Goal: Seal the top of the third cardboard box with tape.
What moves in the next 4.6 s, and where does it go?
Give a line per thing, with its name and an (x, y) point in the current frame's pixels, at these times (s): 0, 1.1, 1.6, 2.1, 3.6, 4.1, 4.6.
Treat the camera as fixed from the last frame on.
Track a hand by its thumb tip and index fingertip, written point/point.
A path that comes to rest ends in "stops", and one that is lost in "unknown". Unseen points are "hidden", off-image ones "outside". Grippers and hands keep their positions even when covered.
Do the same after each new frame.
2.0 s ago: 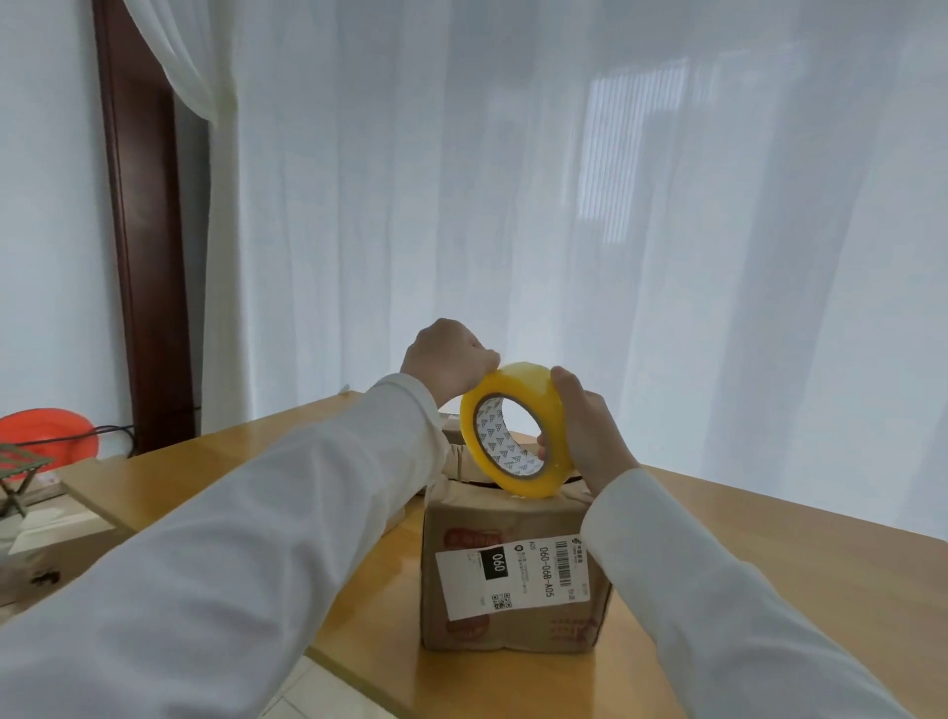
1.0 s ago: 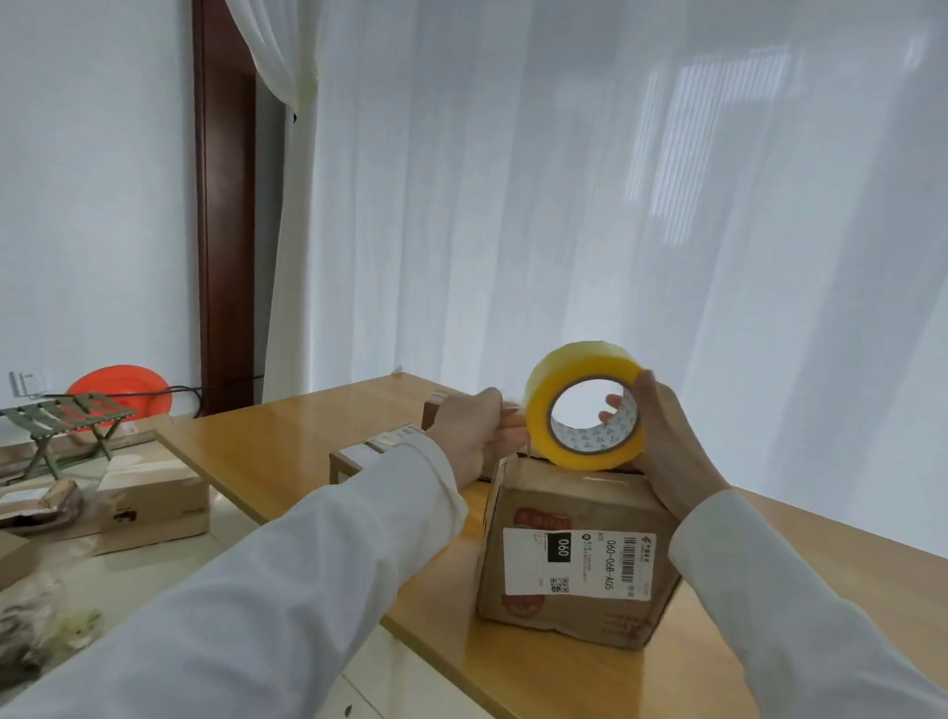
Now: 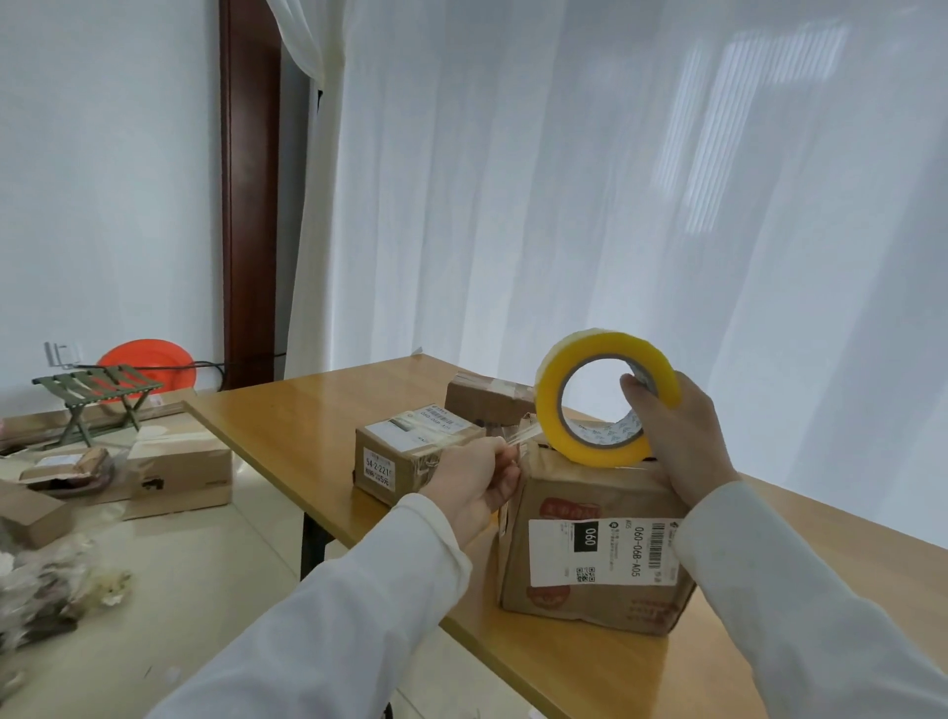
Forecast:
yellow tape roll: (606, 397) (578, 396) (821, 438) (776, 560) (792, 548) stops
black-handled scissors: hidden hidden (890, 671) (890, 671) (890, 671) (908, 667) (927, 664)
right hand: (624, 371)/(624, 383) (602, 367)/(602, 385) (740, 372)/(776, 404) (705, 477)/(726, 510) (842, 643)/(881, 666) unknown

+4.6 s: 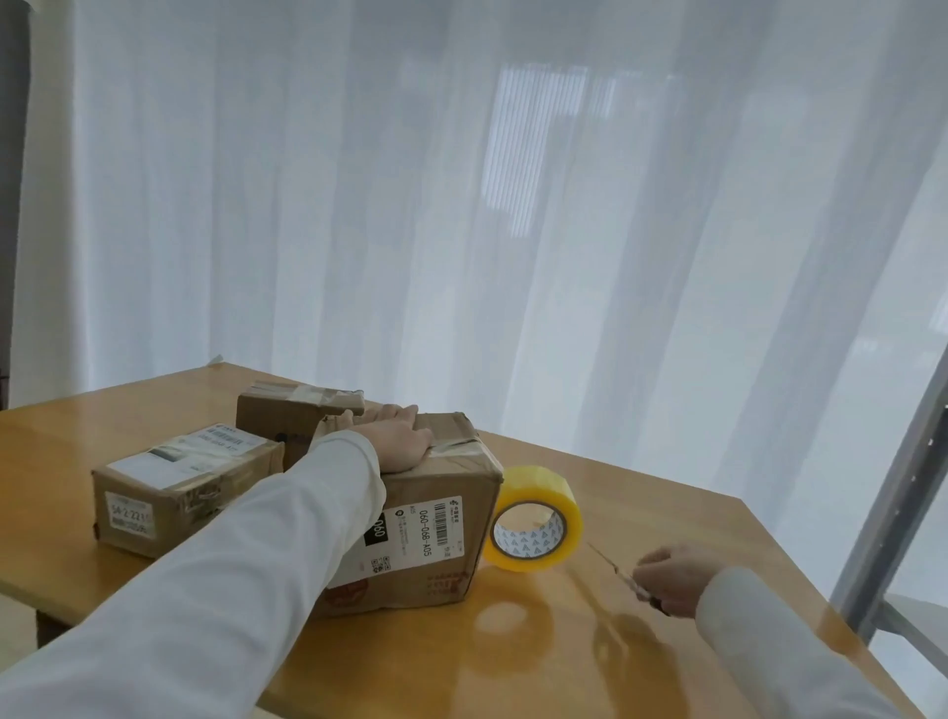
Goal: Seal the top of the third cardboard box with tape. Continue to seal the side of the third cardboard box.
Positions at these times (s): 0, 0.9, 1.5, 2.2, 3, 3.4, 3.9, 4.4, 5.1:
yellow tape roll: (532, 519) (532, 519) (532, 519) (530, 521) (519, 428) (481, 351) (353, 376) (349, 394) (352, 398)
black-handled scissors: (628, 580) (539, 510) (629, 462) hidden hidden hidden hidden hidden hidden
left hand: (423, 430)/(412, 413) (427, 429)/(414, 409) (426, 428)/(418, 417) (424, 428)/(415, 414) (401, 405)/(399, 395) (381, 357)/(398, 368) (314, 305)/(302, 348) (357, 332)/(293, 371) (352, 345)/(286, 352)
right hand: (634, 582)/(629, 573) (529, 457)/(490, 514) (598, 462)/(600, 474) (547, 517)/(544, 472) (541, 441)/(564, 439) (510, 363)/(534, 352) (398, 379)/(413, 352) (386, 402)/(408, 368) (383, 405)/(408, 369)

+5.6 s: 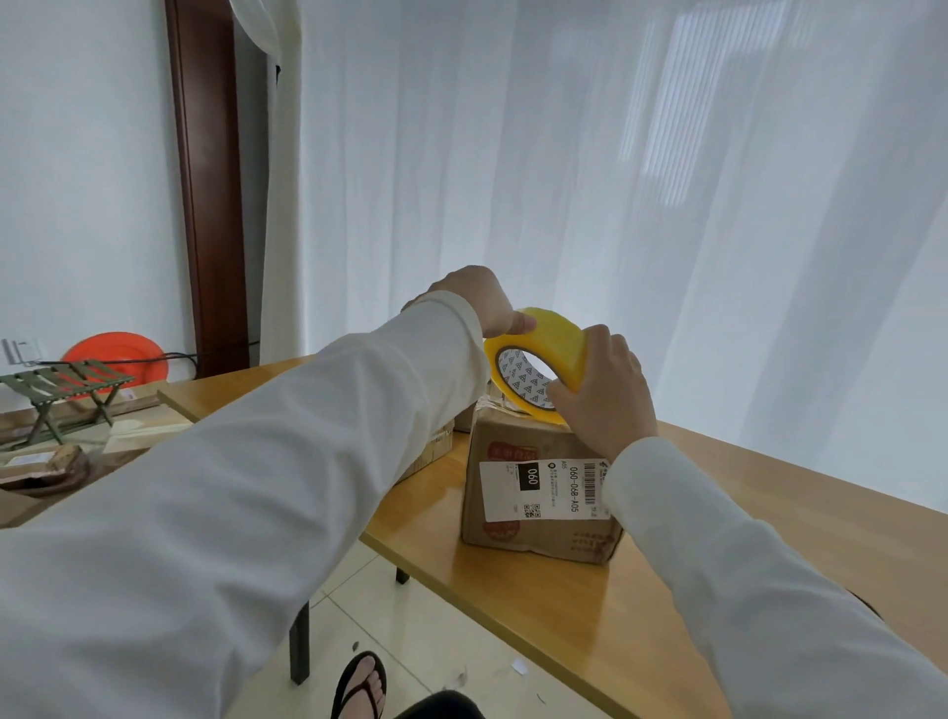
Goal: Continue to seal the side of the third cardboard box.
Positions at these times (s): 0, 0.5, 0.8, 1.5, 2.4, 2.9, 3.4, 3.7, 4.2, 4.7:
yellow tape roll: (536, 365) (522, 370) (527, 369) (536, 367) (523, 370) (530, 369) (526, 373) (519, 376) (528, 375) (565, 351)
left hand: (536, 318)/(484, 323) (511, 339)/(475, 348) (520, 325)/(477, 352) (487, 321)/(479, 311) (467, 347)/(472, 357) (493, 325)/(488, 337) (465, 337)/(468, 327) (463, 360)/(453, 349) (499, 339)/(481, 358) (531, 284)/(516, 308)
right hand: (551, 377)/(578, 343) (536, 386)/(557, 344) (540, 384)/(565, 344) (548, 382)/(580, 346) (540, 390)/(564, 350) (548, 390)/(572, 350) (544, 394)/(567, 352) (540, 399)/(555, 353) (548, 397)/(570, 352) (581, 352)/(608, 334)

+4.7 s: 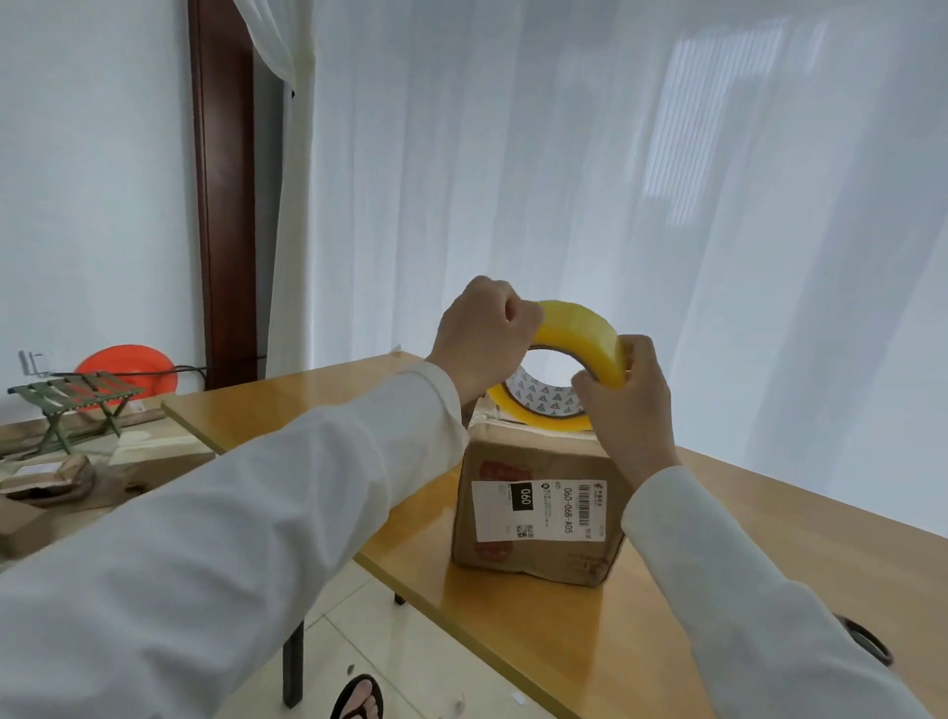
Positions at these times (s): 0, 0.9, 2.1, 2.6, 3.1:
yellow tape roll: (557, 366) (553, 358) (525, 371) (506, 371) (638, 382)
left hand: (523, 299)/(507, 323) (466, 354)/(459, 373) (461, 458)/(460, 474) (477, 412)/(479, 425) (470, 411)/(465, 409)
right hand: (574, 367)/(601, 350) (542, 328)/(555, 339) (562, 369)/(558, 360) (549, 372)/(552, 356) (664, 371)/(632, 340)

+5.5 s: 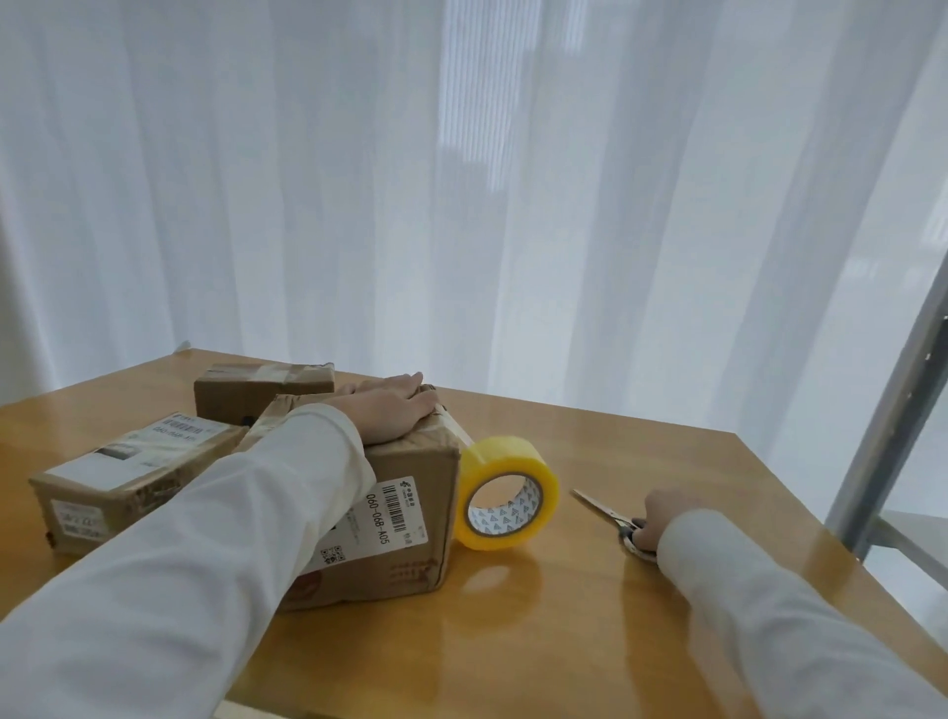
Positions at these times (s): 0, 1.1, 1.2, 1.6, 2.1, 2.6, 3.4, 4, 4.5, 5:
yellow tape roll: (504, 492) (504, 492) (504, 492) (504, 492) (504, 492) (591, 480) hidden (784, 543) (667, 692) outside
black-handled scissors: (624, 528) (484, 482) (485, 495) (612, 433) (607, 531) stops
large cardboard box with red print: (382, 508) (382, 508) (382, 508) (382, 508) (382, 508) (382, 508) (382, 508) (382, 508) (382, 508) (354, 500)
left hand: (437, 389)/(424, 376) (436, 391)/(425, 377) (436, 390)/(424, 376) (464, 403)/(425, 385) (433, 435)/(434, 445) (442, 446)/(425, 423) (535, 358)/(506, 371) (559, 379)/(546, 354) (504, 541)/(505, 519) (295, 409)/(281, 430)
right hand: (637, 517)/(653, 500) (474, 452)/(456, 520) (477, 463)/(466, 518) (594, 440)/(604, 485) (529, 443)/(536, 427) (561, 461)/(574, 438) (575, 387)/(594, 334) (630, 496)/(641, 428) (605, 638)/(595, 571) (404, 400)/(406, 419)

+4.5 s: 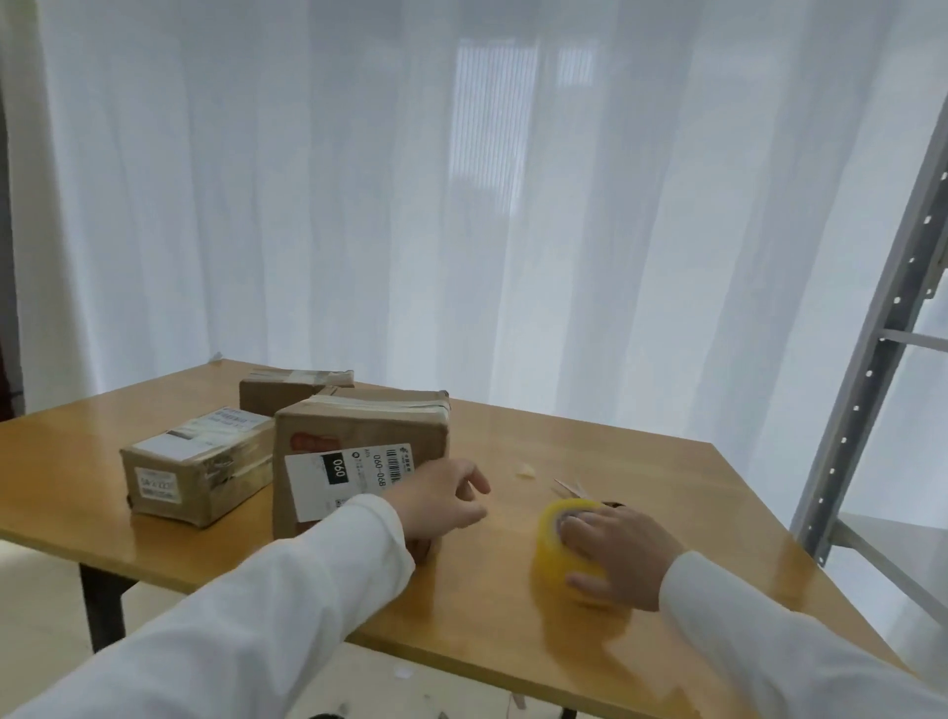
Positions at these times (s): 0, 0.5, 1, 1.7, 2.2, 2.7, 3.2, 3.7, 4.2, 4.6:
yellow tape roll: (575, 551) (495, 544) (381, 533) stops
large cardboard box with red print: (360, 467) (367, 472) (372, 485) (362, 498) (359, 497) (359, 498) (337, 502) (359, 494) (363, 491) (353, 493)
left hand: (489, 502)/(491, 488) (329, 399)/(314, 418) (329, 420)/(333, 460) (342, 465)/(353, 436) (344, 471)/(341, 447) (345, 471)/(333, 446) (344, 470)/(322, 450) (347, 481)/(328, 454) (353, 479)/(335, 459) (313, 473)/(305, 405)
right hand: (566, 577)/(566, 538) (414, 395)/(415, 411) (405, 398)/(439, 419) (372, 406)/(409, 413) (368, 393)/(378, 401) (352, 402)/(401, 390) (333, 363)/(335, 472) (342, 416)/(386, 400) (365, 373)/(409, 398) (364, 405)/(393, 376)

